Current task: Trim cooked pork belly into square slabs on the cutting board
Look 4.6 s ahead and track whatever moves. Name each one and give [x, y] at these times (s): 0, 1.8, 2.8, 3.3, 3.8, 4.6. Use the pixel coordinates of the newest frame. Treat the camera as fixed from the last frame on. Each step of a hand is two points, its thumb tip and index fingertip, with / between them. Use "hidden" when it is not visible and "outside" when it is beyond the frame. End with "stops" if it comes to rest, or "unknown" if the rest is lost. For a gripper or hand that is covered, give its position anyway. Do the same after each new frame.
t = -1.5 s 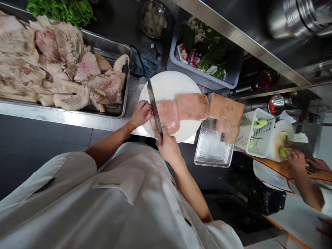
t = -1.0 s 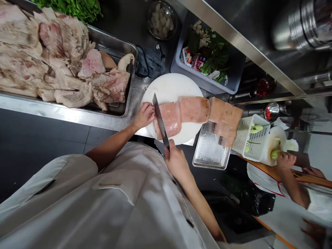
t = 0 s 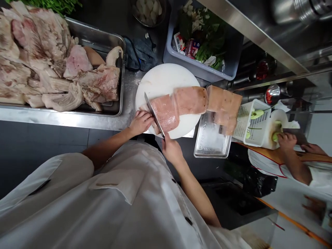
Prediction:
steel cleaver with black handle: [155, 116] [200, 115] [198, 116] [196, 117] [178, 117] [173, 109]
smooth pork belly slab: [166, 113] [166, 113] [166, 113] [165, 118] [145, 114] [147, 104]
long pork strip with skin: [149, 119] [175, 108] [95, 49] stops
left hand: [150, 123]/[154, 121] [177, 116]/[173, 118] [78, 36]/[58, 24] [167, 112]/[163, 107] [140, 115]/[135, 111] [161, 105]/[160, 96]
right hand: [165, 143]/[164, 138] [194, 137]/[190, 136] unknown

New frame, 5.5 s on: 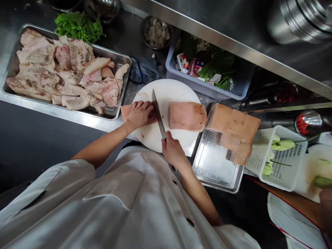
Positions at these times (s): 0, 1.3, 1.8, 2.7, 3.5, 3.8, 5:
steel cleaver with black handle: [159, 114] [175, 113] [205, 138] [236, 200] [237, 197] [233, 170] [198, 152]
smooth pork belly slab: [139, 113] [138, 116] [146, 129] [228, 158] stops
short pale pork strip: hidden [162, 110] [162, 110] [162, 110] [162, 110] [166, 101] hidden
left hand: [154, 118]/[154, 109] [139, 119]/[136, 109] [148, 133]/[146, 122] [233, 162]/[226, 151] [223, 162]/[224, 158] [171, 111]/[174, 107] [203, 116]/[195, 111]
right hand: [162, 137]/[161, 133] [172, 144]/[172, 144] [193, 161]/[192, 164] [220, 208]/[213, 208] [220, 204]/[214, 206] [217, 185]/[213, 188] [189, 165]/[188, 165]

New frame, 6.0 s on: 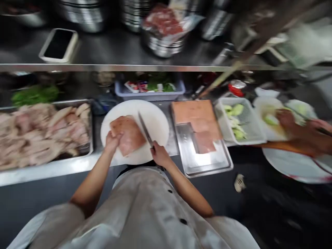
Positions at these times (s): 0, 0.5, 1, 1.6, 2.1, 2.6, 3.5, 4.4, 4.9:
steel cleaver with black handle: [145, 129] [136, 128] [133, 127] [124, 115] [140, 136] [140, 135] [159, 125] [163, 130] [143, 132]
pink pork strip: hidden hidden hidden hidden [133, 122] [133, 122] [140, 131] [66, 112] [74, 116]
left hand: [122, 132]/[116, 129] [131, 131]/[129, 124] [131, 131]/[130, 124] [131, 131]/[131, 124] [134, 139]/[134, 131] [136, 140]/[135, 133] [135, 125]/[140, 123] [80, 120]/[76, 113] [119, 138]/[117, 141]
right hand: [152, 149]/[151, 145] [148, 154]/[148, 150] [143, 148]/[143, 145] [135, 134]/[136, 132] [151, 157]/[151, 154] [149, 155]/[149, 153] [163, 151]/[163, 147] [167, 151]/[167, 150] [154, 153]/[154, 151]

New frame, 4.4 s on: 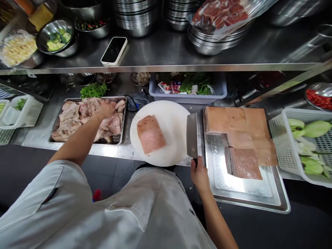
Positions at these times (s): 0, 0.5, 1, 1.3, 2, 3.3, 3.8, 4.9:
steel cleaver with black handle: [192, 136] [170, 134] [197, 147] [184, 143] [174, 131] [167, 130] stops
pork belly slab with dark spots: [151, 134] [152, 134] [167, 129] [166, 130] [158, 137] stops
left hand: [119, 113]/[117, 107] [146, 135]/[144, 137] [170, 127]/[170, 125] [159, 125]/[156, 125] [149, 131]/[144, 124] [162, 133]/[162, 124] stops
right hand: [193, 160]/[193, 159] [178, 159]/[179, 156] [199, 172]/[198, 173] [180, 168]/[181, 166] [182, 155]/[182, 151] [176, 153]/[175, 151] [173, 147]/[174, 145] [176, 151]/[176, 150]

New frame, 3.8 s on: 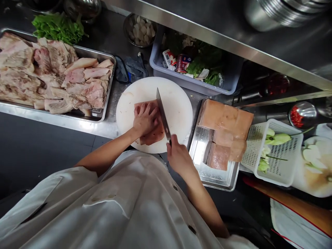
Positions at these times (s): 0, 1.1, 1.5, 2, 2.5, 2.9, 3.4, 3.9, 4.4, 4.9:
steel cleaver with black handle: [163, 115] [164, 116] [162, 116] [174, 109] [195, 132] [167, 128] [160, 123] [157, 121] [156, 121] [169, 109]
pork belly slab with dark spots: [149, 122] [148, 123] [147, 122] [147, 122] [158, 118] [159, 120] [159, 120] [159, 120] [160, 120] [158, 123]
left hand: [156, 119]/[157, 109] [156, 119]/[157, 110] [154, 120]/[156, 110] [140, 115]/[137, 108] [163, 109]/[164, 106] [145, 137]/[146, 125] [148, 139]/[149, 129] [148, 134]/[150, 131] [139, 122]/[141, 121] [143, 129]/[144, 123]
right hand: [166, 140]/[166, 137] [168, 144]/[167, 142] [166, 146]/[166, 141] [178, 133]/[178, 130] [191, 155]/[192, 158] [177, 146]/[178, 146] [174, 142]/[177, 143] [170, 136]/[173, 137] [169, 136]/[172, 136] [176, 130]/[179, 130]

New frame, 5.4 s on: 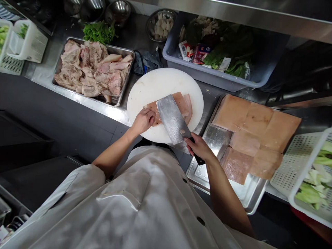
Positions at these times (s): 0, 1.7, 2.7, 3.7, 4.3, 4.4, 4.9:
steel cleaver with black handle: [173, 120] [174, 122] [156, 109] [169, 123] [167, 122] [169, 125] [154, 111]
left hand: [152, 117]/[155, 119] [150, 108]/[153, 111] [145, 108]/[149, 110] [154, 124]/[155, 124] [155, 125]/[156, 127] [156, 125]/[157, 128] [155, 118]/[155, 120]
right hand: [183, 139]/[187, 141] [182, 140]/[187, 144] [165, 125]/[166, 127] [183, 143]/[185, 145] [180, 138]/[185, 140] [184, 143]/[189, 145] [163, 128]/[166, 130]

